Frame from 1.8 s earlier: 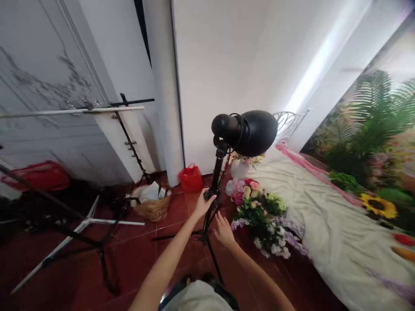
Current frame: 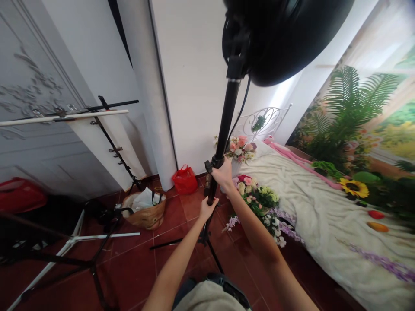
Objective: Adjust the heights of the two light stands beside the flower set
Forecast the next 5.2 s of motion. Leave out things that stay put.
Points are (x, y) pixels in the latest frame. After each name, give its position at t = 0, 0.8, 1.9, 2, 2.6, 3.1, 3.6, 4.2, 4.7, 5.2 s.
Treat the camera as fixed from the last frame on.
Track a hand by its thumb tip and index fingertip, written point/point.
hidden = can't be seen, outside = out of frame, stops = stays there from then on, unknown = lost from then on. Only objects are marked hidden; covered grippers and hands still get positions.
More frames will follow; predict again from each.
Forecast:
light stand with black dome lamp: (224, 130) (219, 152) (217, 155) (217, 155) (216, 154) (216, 155) (216, 155) (216, 155) (218, 154) (221, 155)
right hand: (209, 164)/(213, 162) (208, 182)/(210, 180) (225, 202)/(220, 203) (225, 202)/(219, 201) (216, 197)/(218, 206) (222, 204)/(216, 203) (216, 199)/(219, 207) (219, 202)/(216, 204) unknown

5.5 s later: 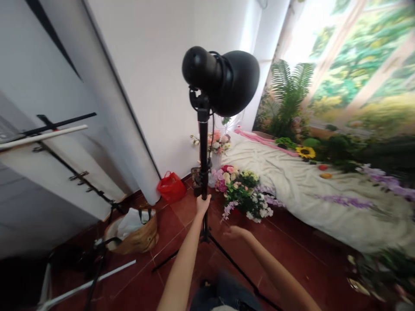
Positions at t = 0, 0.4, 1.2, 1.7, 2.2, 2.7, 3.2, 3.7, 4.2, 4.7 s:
light stand with black dome lamp: (204, 149) (198, 150) outside hidden hidden hidden hidden hidden hidden hidden
left hand: (210, 195)/(210, 197) (214, 194)/(210, 194) outside outside unknown
right hand: (224, 233)/(229, 239) (274, 283)/(267, 288) outside outside unknown

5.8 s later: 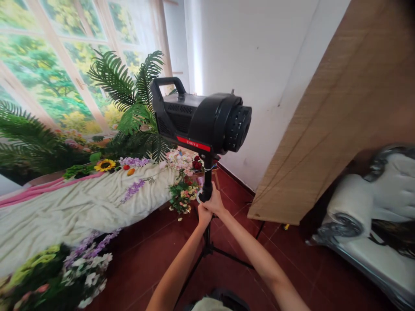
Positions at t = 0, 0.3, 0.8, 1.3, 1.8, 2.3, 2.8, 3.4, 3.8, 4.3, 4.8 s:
light stand with black LED video light: (208, 175) (210, 144) (209, 151) (209, 166) stops
right hand: (202, 197)/(206, 188) (198, 173)/(205, 162) (199, 179)/(205, 168) (201, 190)/(206, 180) (222, 212)/(217, 206) (221, 212)/(219, 222) (219, 218)/(222, 215) (219, 210)/(218, 219) (217, 209)/(221, 218) (218, 217)/(222, 217) (217, 214)/(221, 218)

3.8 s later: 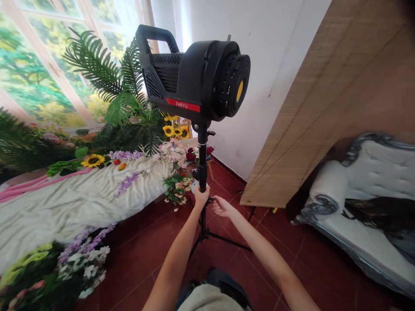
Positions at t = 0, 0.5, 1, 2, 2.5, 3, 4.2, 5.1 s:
light stand with black LED video light: (202, 157) (203, 157) (201, 158) (209, 176) hidden hidden hidden hidden
right hand: (212, 195)/(215, 203) (213, 201)/(216, 202) (212, 199)/(215, 203) (215, 211)/(215, 204) outside unknown

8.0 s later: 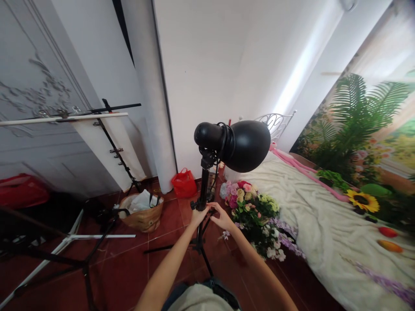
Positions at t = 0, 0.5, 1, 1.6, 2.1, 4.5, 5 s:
right hand: (210, 217)/(207, 205) (211, 207)/(211, 207) (212, 216)/(210, 210) (210, 208)/(212, 216) (210, 207)/(211, 215) unknown

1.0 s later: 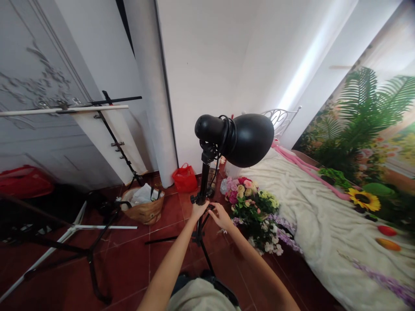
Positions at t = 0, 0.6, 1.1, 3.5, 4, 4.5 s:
right hand: (212, 209)/(210, 204) (210, 202)/(212, 210) (210, 201)/(211, 209) unknown

